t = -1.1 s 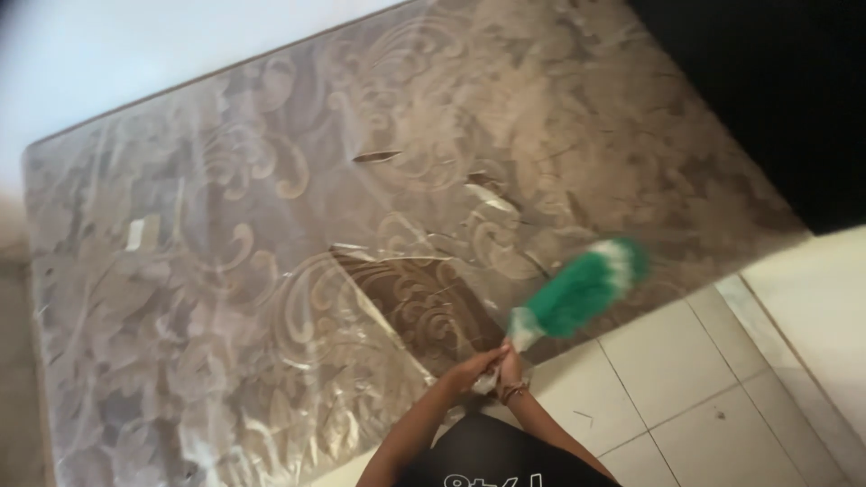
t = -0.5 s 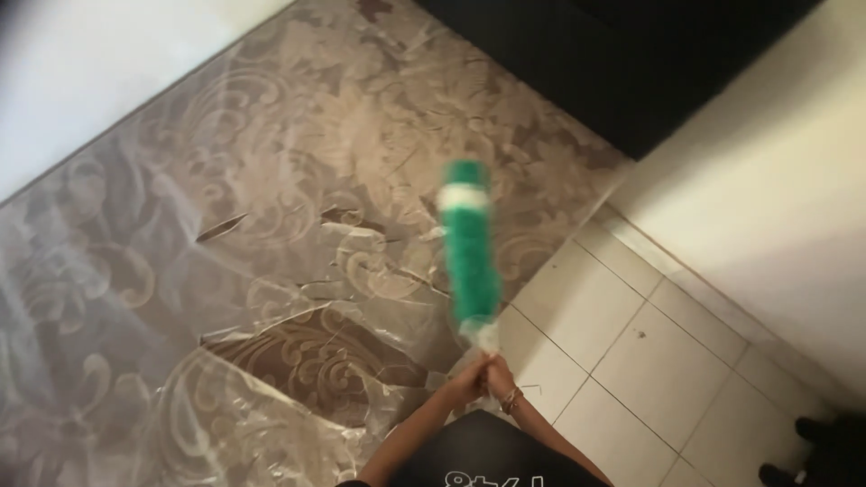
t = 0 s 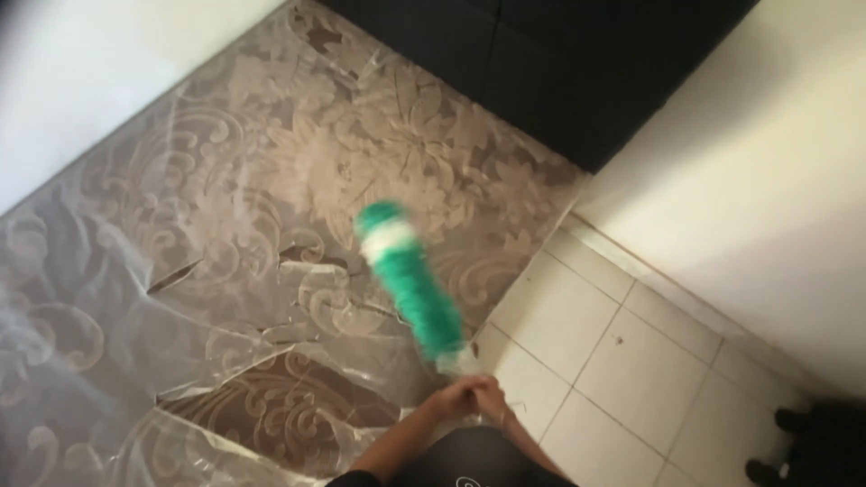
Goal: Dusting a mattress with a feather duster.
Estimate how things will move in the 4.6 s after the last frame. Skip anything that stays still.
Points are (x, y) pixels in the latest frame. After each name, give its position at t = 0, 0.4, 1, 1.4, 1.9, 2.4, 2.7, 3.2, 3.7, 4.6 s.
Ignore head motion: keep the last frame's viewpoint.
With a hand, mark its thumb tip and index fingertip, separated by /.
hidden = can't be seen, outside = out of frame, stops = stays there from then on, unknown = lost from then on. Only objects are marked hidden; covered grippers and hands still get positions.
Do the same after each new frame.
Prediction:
green and white feather duster: (417, 292) (483, 249) (446, 206) (319, 263) (364, 149) (360, 183) (423, 161) (367, 181) (287, 294) (317, 220)
left hand: (487, 377)/(500, 382) (478, 324)/(489, 332) (451, 274)/(443, 288) (396, 270)/(418, 272) (430, 243)/(432, 229) (442, 201)/(459, 198) (454, 208)/(470, 215) (425, 235)/(442, 244) (361, 288)/(382, 298) (372, 280)/(387, 292)
right hand: (474, 381)/(474, 375) (465, 329)/(458, 336) (441, 290)/(434, 297) (395, 294)/(397, 295) (411, 227)/(411, 239) (434, 218)/(440, 229) (436, 208)/(442, 222) (417, 233)/(425, 246) (371, 282)/(382, 295) (348, 330)/(363, 328)

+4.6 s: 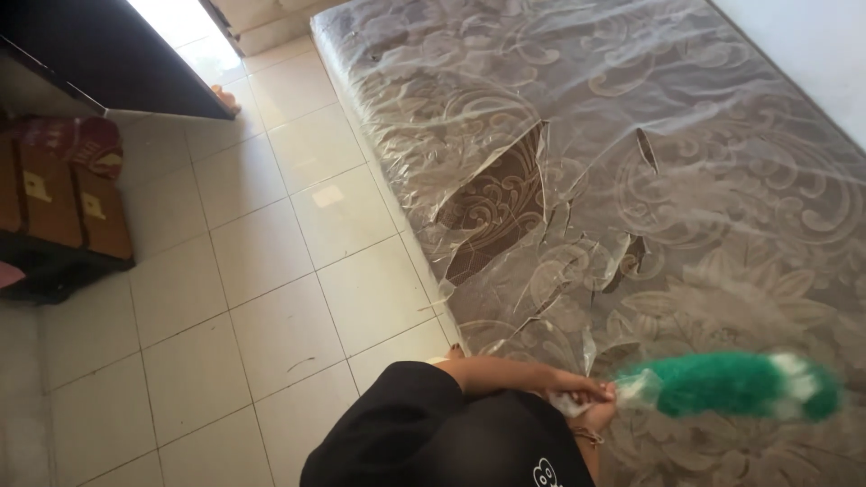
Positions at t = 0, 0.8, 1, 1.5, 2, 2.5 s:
green and white feather duster: (714, 384) (653, 378) (606, 297) (646, 389) (685, 372) (640, 318)
left hand: (614, 394)/(592, 397) (585, 388)/(562, 387) (583, 381)/(557, 376) (574, 393)/(556, 391) (590, 391)/(571, 401) (580, 396)/(549, 393)
right hand: (572, 339)/(567, 354) (581, 374)/(571, 380) (570, 367)/(561, 380) (578, 368)/(565, 375) (595, 384)/(577, 386) (581, 379)/(565, 385)

